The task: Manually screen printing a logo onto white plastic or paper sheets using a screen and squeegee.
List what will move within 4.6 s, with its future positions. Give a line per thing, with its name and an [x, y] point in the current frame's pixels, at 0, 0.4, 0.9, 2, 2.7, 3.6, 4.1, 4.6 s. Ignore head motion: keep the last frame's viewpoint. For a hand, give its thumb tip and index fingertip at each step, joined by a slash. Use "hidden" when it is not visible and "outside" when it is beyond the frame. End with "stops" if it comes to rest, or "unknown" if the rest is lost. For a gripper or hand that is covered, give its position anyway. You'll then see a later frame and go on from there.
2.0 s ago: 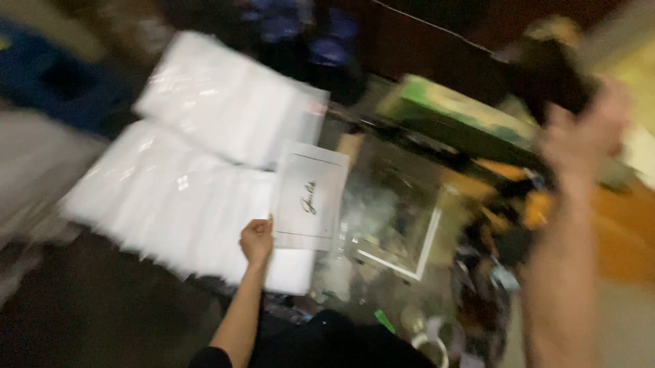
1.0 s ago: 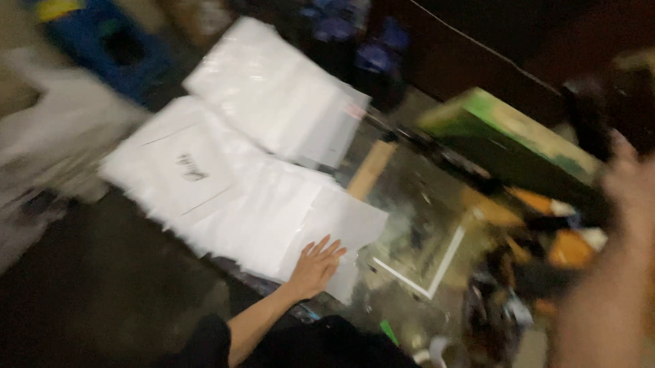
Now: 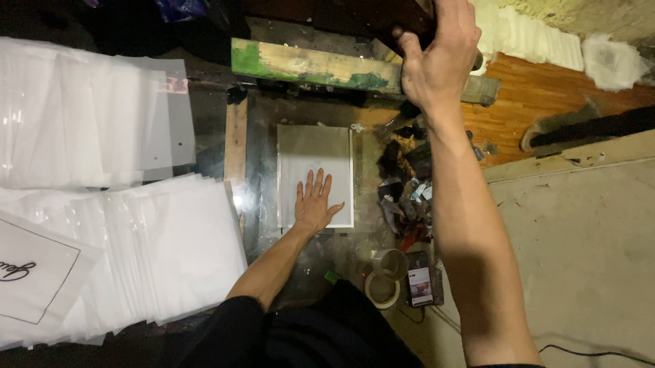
wooden screen printing frame: [358, 72] [331, 136] [315, 176] [312, 164] [348, 125] [364, 72] [349, 68] [377, 72]
wooden squeegee: [394, 20] [356, 170] [315, 104] [321, 160] [382, 105] outside outside [410, 9]
white plastic sheet: [315, 176] [307, 210] [307, 210] [307, 210] [307, 210] [186, 163] [25, 128] [25, 128]
white plastic sheet: hidden hidden hidden hidden hidden hidden [185, 256] [287, 200]
left hand: [343, 203]/[329, 175] [299, 230]/[280, 209] [273, 251]/[261, 239] [271, 250]/[257, 249] [265, 167]/[254, 145] [163, 192]/[168, 209] [214, 261]/[196, 231] [304, 216]/[296, 194]
right hand: [402, 30]/outside [382, 176]/[380, 159] [321, 112]/[321, 89] [329, 176]/[322, 148] [408, 135]/[412, 100] [416, 22]/outside [418, 25]/[435, 15] [417, 31]/outside

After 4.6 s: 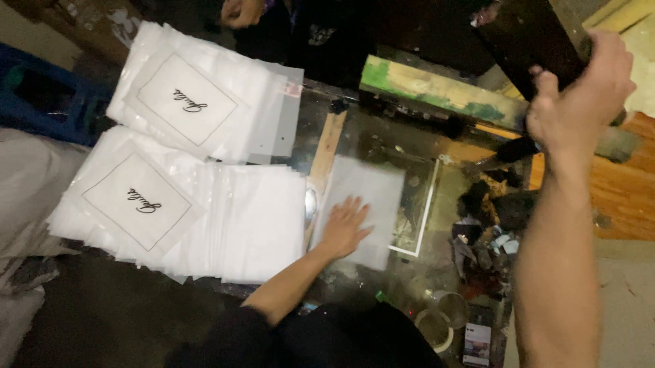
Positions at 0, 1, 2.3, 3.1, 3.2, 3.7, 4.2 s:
wooden screen printing frame: [481, 107] [459, 105] [388, 190] [391, 179] [387, 184] [397, 181] [456, 128]
wooden squeegee: [537, 51] [555, 69] [414, 134] [386, 223] [400, 173] [398, 231] [514, 82]
white plastic sheet: [358, 210] [400, 193] hidden hidden hidden hidden [385, 200]
left hand: [370, 229]/[368, 206] [380, 227]/[371, 195] [342, 259]/[334, 242] [338, 255]/[339, 252] [327, 261]/[334, 267] [339, 260]/[343, 247] [338, 216]/[330, 215]
right hand: [540, 73]/[583, 38] [535, 63]/[572, 42] [424, 139]/[417, 127] [383, 224]/[388, 214] [404, 186]/[401, 164] [403, 240]/[403, 221] [517, 122]/[542, 79]

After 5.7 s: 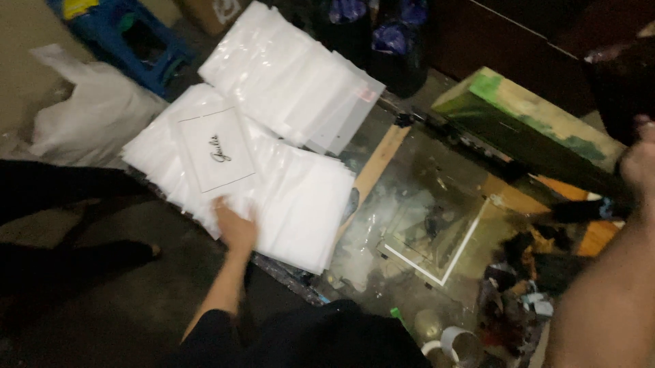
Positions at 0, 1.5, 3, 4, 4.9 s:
wooden screen printing frame: [537, 133] hidden [444, 201] [487, 186] [558, 155]
wooden squeegee: [624, 87] hidden [437, 246] [518, 222] outside
white plastic sheet: [217, 150] [249, 151] hidden hidden hidden
white plastic sheet: hidden [447, 216] hidden [437, 248] [414, 214]
left hand: [258, 211]/[233, 200] [460, 246]/[457, 211] [367, 259]/[364, 260] [406, 237]/[396, 227] [352, 222]/[348, 230]

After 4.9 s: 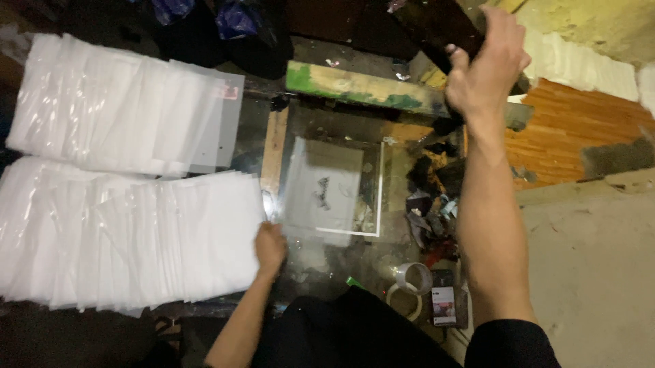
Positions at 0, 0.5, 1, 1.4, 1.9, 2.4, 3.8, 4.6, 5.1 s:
wooden screen printing frame: [399, 94] [399, 87] [398, 81] [394, 94] [394, 88] [344, 164] [338, 168] [376, 126] [380, 119]
wooden squeegee: [455, 36] [456, 28] [456, 22] [452, 41] [467, 49] [365, 177] [351, 124] [423, 108] [433, 76]
white plastic sheet: [323, 191] [117, 224] [129, 231] [129, 231] [129, 231] hidden hidden hidden hidden
white plastic sheet: hidden hidden [301, 210] [344, 177] [347, 180] hidden hidden [348, 191] [335, 189]
left hand: [273, 226]/[274, 234] [183, 261]/[153, 258] [324, 237]/[322, 217] [369, 211]/[363, 186] [373, 212]/[366, 186] [287, 234]/[306, 237] [283, 238]/[297, 241] [307, 195]/[305, 193] [291, 222]/[291, 228]

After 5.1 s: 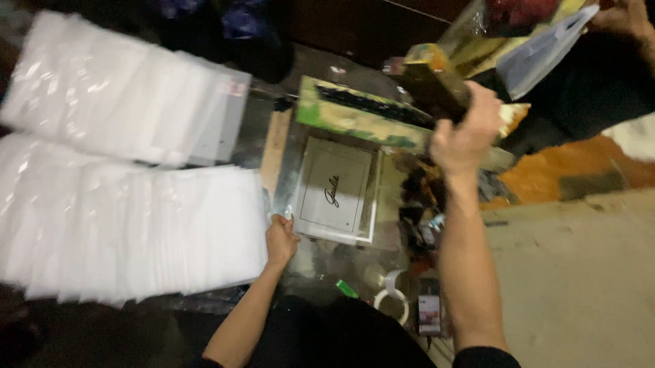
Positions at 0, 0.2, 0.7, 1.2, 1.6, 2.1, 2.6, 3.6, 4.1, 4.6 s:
wooden screen printing frame: [389, 123] [386, 120] [394, 100] [387, 114] [393, 107] [394, 100] [380, 122] [339, 165] [341, 169] [345, 182]
wooden squeegee: [442, 87] [442, 81] [442, 78] [443, 76] [442, 66] [443, 64] [421, 98] [343, 215] [343, 207] [351, 181]
white plastic sheet: [334, 190] [261, 196] [45, 228] [59, 232] [59, 232] [59, 232] [59, 232] hidden hidden hidden
white plastic sheet: hidden hidden hidden [213, 232] [329, 195] [344, 179] [343, 196] hidden hidden hidden
left hand: [287, 219]/[287, 225] [217, 241]/[219, 245] [51, 291]/[61, 298] [232, 244]/[231, 223] [336, 222]/[331, 198] [351, 209]/[346, 185] [348, 213]/[333, 194] [300, 249]/[298, 250] [299, 245]/[294, 248] [292, 264]/[310, 243]
right hand: [447, 126]/[463, 83] [448, 110]/[465, 80] [454, 102]/[455, 102] [458, 101]/[469, 99] [449, 98]/[469, 61] [446, 91]/[468, 55] [435, 138]/[447, 109] [352, 228]/[346, 206] [339, 218]/[344, 201] [352, 188]/[352, 167]

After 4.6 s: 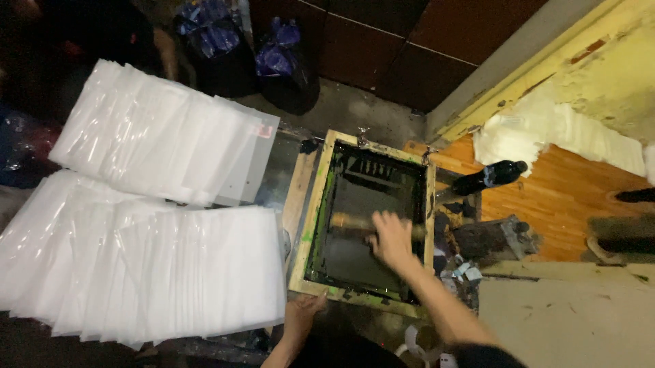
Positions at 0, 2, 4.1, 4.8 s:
wooden screen printing frame: [366, 225] [429, 145] [357, 218] [357, 218]
wooden squeegee: [374, 227] [482, 107] [372, 184] [360, 251]
left hand: [309, 306]/[328, 287] [251, 285]/[252, 264] [309, 305]/[307, 299] [310, 296]/[311, 297]
right hand: [374, 234]/[375, 213] [475, 115]/[504, 87] [374, 190]/[370, 182] [359, 274]/[365, 247]

